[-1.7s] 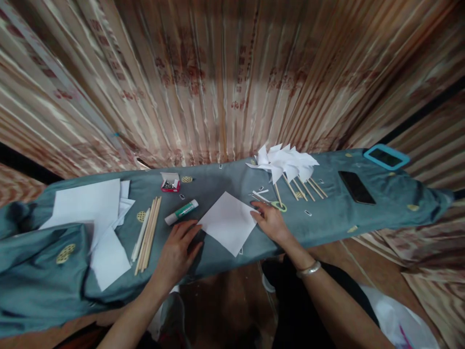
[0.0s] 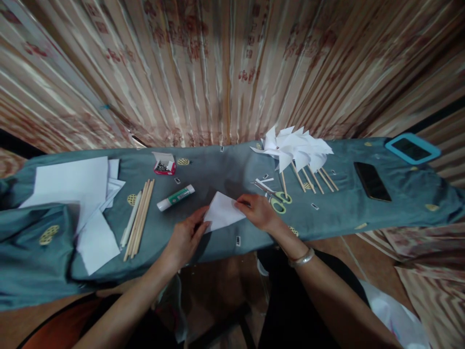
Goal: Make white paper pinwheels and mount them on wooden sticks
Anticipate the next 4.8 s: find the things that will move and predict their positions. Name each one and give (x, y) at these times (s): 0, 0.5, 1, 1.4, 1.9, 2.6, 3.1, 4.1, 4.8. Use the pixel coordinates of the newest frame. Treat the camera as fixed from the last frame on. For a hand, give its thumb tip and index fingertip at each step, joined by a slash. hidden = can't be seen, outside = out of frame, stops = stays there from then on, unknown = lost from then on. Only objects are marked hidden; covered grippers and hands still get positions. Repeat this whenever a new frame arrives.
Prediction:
square white paper sheet: (223, 212) (218, 211) (219, 212) (219, 212) (219, 211) (221, 209) (223, 211) (225, 216) (235, 197)
left hand: (209, 221)/(210, 209) (234, 259)/(236, 231) (229, 261)/(230, 229) (227, 260)/(231, 230) (231, 261)/(231, 230) (229, 257)/(231, 229) (219, 263)/(221, 234) (198, 262)/(202, 240) (214, 228)/(219, 202)
right hand: (236, 204)/(235, 207) (236, 204)/(234, 205) (236, 203)/(235, 205) (236, 202)/(235, 205) (236, 201)/(235, 205) (233, 216)/(242, 192) (260, 209)/(266, 189) (244, 215)/(246, 199) (254, 204)/(255, 200)

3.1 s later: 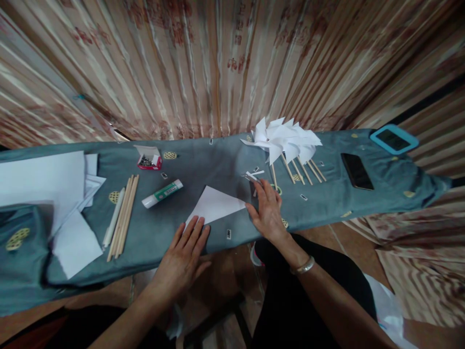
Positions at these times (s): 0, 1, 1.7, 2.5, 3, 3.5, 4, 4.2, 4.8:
square white paper sheet: (213, 206) (215, 210) (223, 190) (199, 193) (195, 184) (214, 185) (209, 180) (210, 180) (179, 159)
green-handled scissors: (269, 187) (269, 187) (269, 187) (269, 187) (265, 189) (263, 187) (263, 193) (271, 188) (257, 190)
left hand: (210, 257)/(211, 229) (187, 258)/(190, 236) (203, 223)/(205, 196) (188, 189)/(196, 177) (205, 184)/(201, 179) (230, 196)/(222, 182) (227, 188)/(219, 178) (226, 187)/(219, 176) (211, 171)/(202, 166)
right hand: (250, 202)/(255, 182) (234, 209)/(236, 193) (242, 197)/(244, 193) (222, 194)/(219, 192) (276, 192)/(270, 188) (271, 197)/(269, 186) (263, 201)/(262, 195) (273, 192)/(269, 189) (256, 201)/(248, 187)

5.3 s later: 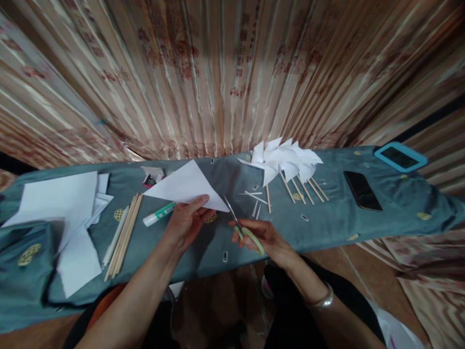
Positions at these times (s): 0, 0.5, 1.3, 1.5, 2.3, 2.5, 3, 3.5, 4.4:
square white paper sheet: (187, 187) (191, 187) (192, 189) (192, 189) (190, 189) (191, 189) (197, 191) (207, 194) (215, 196)
green-handled scissors: (240, 228) (243, 230) (242, 231) (241, 231) (238, 231) (239, 230) (241, 230) (245, 231) (252, 232)
left hand: (212, 199)/(206, 193) (216, 199)/(210, 194) (216, 200)/(210, 196) (218, 201)/(210, 198) (217, 200)/(209, 198) (218, 202)/(211, 200) (223, 204)/(216, 203) (230, 208)/(224, 204) (236, 210)/(231, 206)
right hand: (241, 244)/(228, 229) (243, 242)/(231, 226) (241, 244)/(231, 228) (241, 244)/(231, 228) (238, 242)/(230, 228) (237, 241)/(230, 229) (238, 241)/(231, 228) (243, 242)/(236, 230) (246, 242)/(242, 233)

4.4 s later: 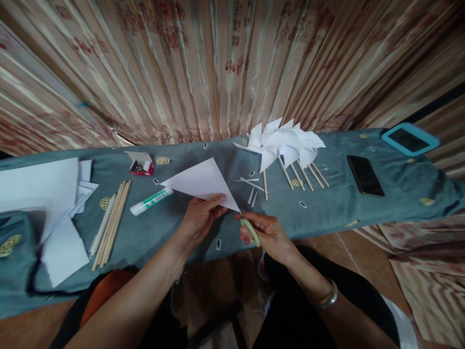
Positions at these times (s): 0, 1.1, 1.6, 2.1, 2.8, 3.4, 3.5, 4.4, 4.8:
square white paper sheet: (206, 182) (96, 189) (116, 185) (85, 193) (150, 223) (180, 221) (184, 221) (176, 200) (188, 194)
green-handled scissors: (243, 220) (220, 211) (241, 198) (248, 199) (260, 203) stops
left hand: (228, 197)/(223, 193) (140, 198)/(132, 193) (152, 192)/(144, 189) (130, 188)/(120, 188) (177, 230)/(171, 228) (195, 247)/(196, 233) (196, 248)/(200, 237) (188, 221)/(196, 213) (196, 216)/(200, 201)
right hand: (238, 231)/(235, 220) (225, 218)/(227, 216) (244, 202)/(251, 197) (250, 203)/(257, 201) (260, 200)/(260, 193) (220, 197)/(209, 201) (210, 196)/(200, 204) (191, 183)/(190, 188) (202, 180)/(205, 187)

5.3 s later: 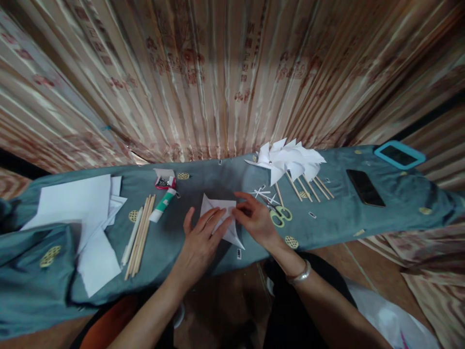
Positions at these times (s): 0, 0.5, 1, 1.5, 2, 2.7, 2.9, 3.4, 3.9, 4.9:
square white paper sheet: (221, 219) (217, 223) (222, 240) (220, 233) (215, 232) stops
left hand: (216, 231)/(232, 220) (207, 243)/(218, 241) (206, 264)/(214, 257) (204, 255)/(204, 236) (204, 249)/(201, 229) (232, 275)/(231, 241) stops
right hand: (232, 210)/(232, 194) (238, 231)/(222, 221) (243, 249)/(235, 248) (236, 232)/(237, 238) (230, 223)/(232, 226) (230, 220)/(232, 225) (230, 220)/(232, 225) (229, 219)/(232, 226) (228, 224)/(232, 223) (227, 237)/(229, 214)

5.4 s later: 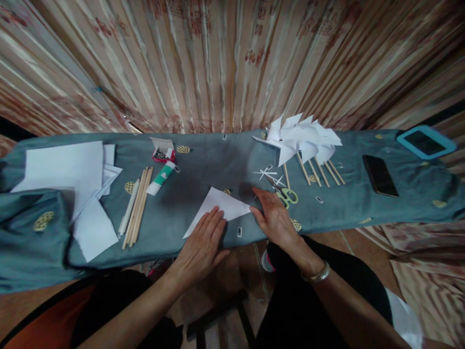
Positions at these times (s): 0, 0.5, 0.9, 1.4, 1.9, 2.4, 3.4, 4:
square white paper sheet: (217, 207) (217, 207) (216, 209) (214, 212) (214, 211) (214, 213) (226, 199) (216, 186)
left hand: (229, 249)/(227, 222) (225, 248)/(228, 223) (205, 252)/(212, 230) (184, 266)/(186, 243) (187, 223)/(185, 205) (202, 201)/(200, 191) (212, 187)/(214, 197) (199, 185)/(195, 176)
right hand: (252, 206)/(252, 189) (241, 227)/(230, 221) (243, 227)/(230, 222) (242, 228)/(230, 222) (231, 213)/(232, 189) (215, 198)/(212, 190) (243, 197)/(240, 198) (243, 193)/(241, 176)

